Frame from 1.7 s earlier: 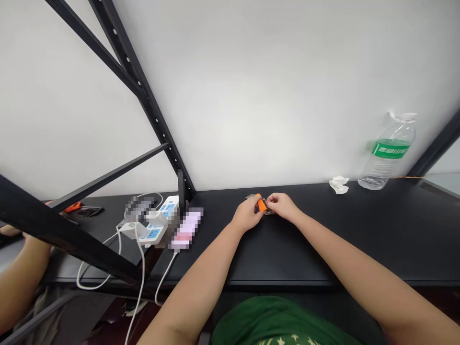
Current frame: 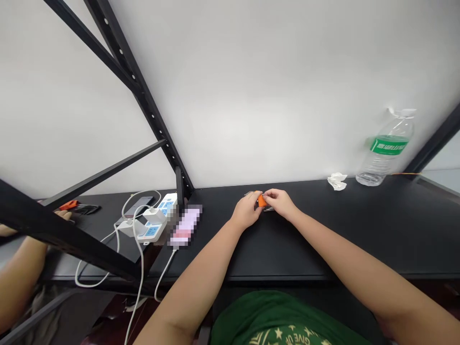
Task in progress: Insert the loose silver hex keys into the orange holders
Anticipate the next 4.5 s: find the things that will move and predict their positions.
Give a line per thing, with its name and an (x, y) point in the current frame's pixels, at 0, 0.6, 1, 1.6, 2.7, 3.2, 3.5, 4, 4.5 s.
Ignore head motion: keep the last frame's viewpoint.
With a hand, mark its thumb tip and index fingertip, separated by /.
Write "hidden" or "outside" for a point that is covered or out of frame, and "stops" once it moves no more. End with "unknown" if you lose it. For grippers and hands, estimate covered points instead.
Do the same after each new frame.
thin silver hex key: (264, 195) (265, 195) (265, 195) (265, 195) (277, 201) stops
right hand: (264, 198)/(263, 199) (266, 200)/(264, 199) (263, 197)/(263, 199) (265, 200)/(263, 200) (284, 204)/(281, 203) (278, 208)/(276, 206) (270, 198)/(265, 199) (284, 201)/(285, 204) (286, 203)/(283, 205)

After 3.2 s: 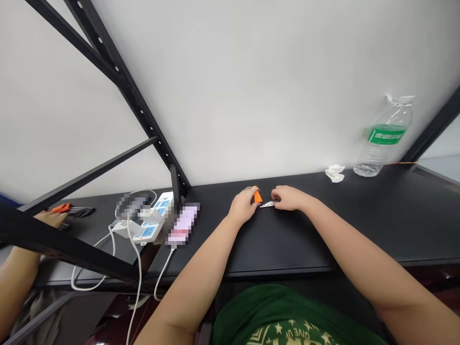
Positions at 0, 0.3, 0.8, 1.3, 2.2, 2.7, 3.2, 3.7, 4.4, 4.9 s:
large silver hex key: hidden hidden hidden hidden (267, 203) (264, 194) (267, 192) (264, 195) (257, 198) (258, 198)
right hand: (276, 202)/(274, 199) (268, 192)/(262, 193) (281, 195)/(283, 198) (283, 196)/(281, 198) (276, 205)/(276, 206) (271, 196)/(270, 198) (272, 193)/(271, 195) (267, 196)/(266, 196) (276, 204)/(276, 204) (270, 193)/(267, 197)

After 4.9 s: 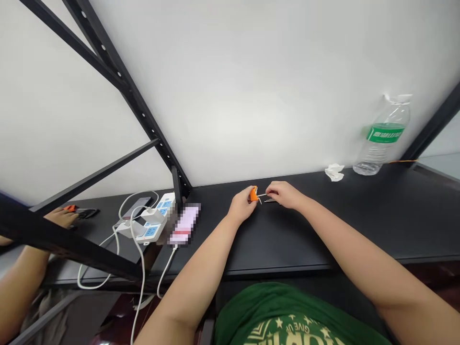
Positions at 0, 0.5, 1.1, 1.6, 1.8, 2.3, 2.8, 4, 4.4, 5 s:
orange hex key holder: (254, 195) (259, 199) (258, 198) (254, 195) (254, 197) (257, 196) (258, 198) (265, 202) stops
crumpled white tissue: (334, 172) (334, 172) (334, 172) (334, 172) (334, 172) (334, 172) (334, 172) (334, 172) (334, 172) (327, 181)
right hand: (270, 193)/(267, 197) (267, 202)/(261, 197) (264, 198)/(265, 201) (278, 204)/(278, 204) (276, 203)/(274, 203) (271, 195)/(267, 197) (271, 195)/(267, 199) (263, 201)/(266, 203) (278, 188)/(280, 189) (326, 187)/(328, 191)

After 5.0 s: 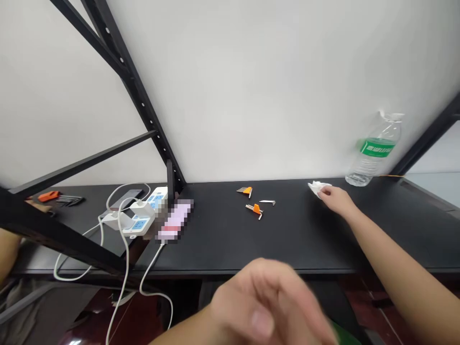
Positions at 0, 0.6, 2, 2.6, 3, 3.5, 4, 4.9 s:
crumpled white tissue: (319, 188) (305, 251) (333, 192) stops
silver hex key: hidden hidden (266, 200) (266, 198) (259, 202) (256, 204) hidden hidden
silver hex key: hidden hidden hidden hidden hidden hidden (268, 201) (258, 203)
left hand: (267, 323)/(322, 338) (309, 288)/(303, 279) (258, 209)/(258, 209) (249, 205)/(250, 205) (249, 206)/(251, 206) (252, 207)/(253, 207) (252, 209)/(254, 209) (251, 206)/(249, 212)
right hand: (318, 194)/(319, 198) (304, 273)/(298, 274) (278, 201)/(276, 200) (274, 199)/(272, 202) (265, 202)/(262, 206) (261, 204)/(254, 205) (275, 202)/(275, 206) (267, 204)/(263, 206)

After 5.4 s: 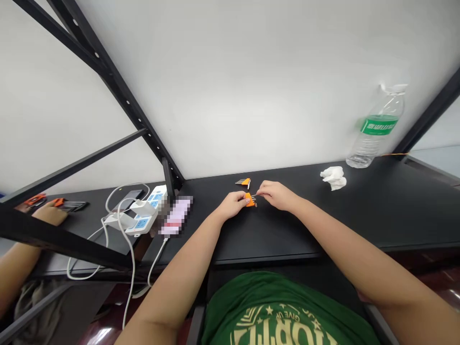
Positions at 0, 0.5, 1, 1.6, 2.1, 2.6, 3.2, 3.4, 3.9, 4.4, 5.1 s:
small silver hex key: hidden (269, 190) (270, 193) (257, 196) hidden hidden hidden hidden hidden hidden hidden
thin silver hex key: hidden (268, 188) (268, 188) (268, 188) (268, 188) (269, 194) (259, 194) stops
right hand: (262, 193)/(256, 197) (273, 190)/(270, 191) (275, 198)/(275, 198) (263, 195)/(259, 199) (272, 188)/(268, 186) (276, 199)/(276, 199) (267, 194)/(265, 197) (267, 193)/(265, 197) (265, 194)/(264, 199) (265, 192)/(263, 197) (264, 192)/(259, 196)

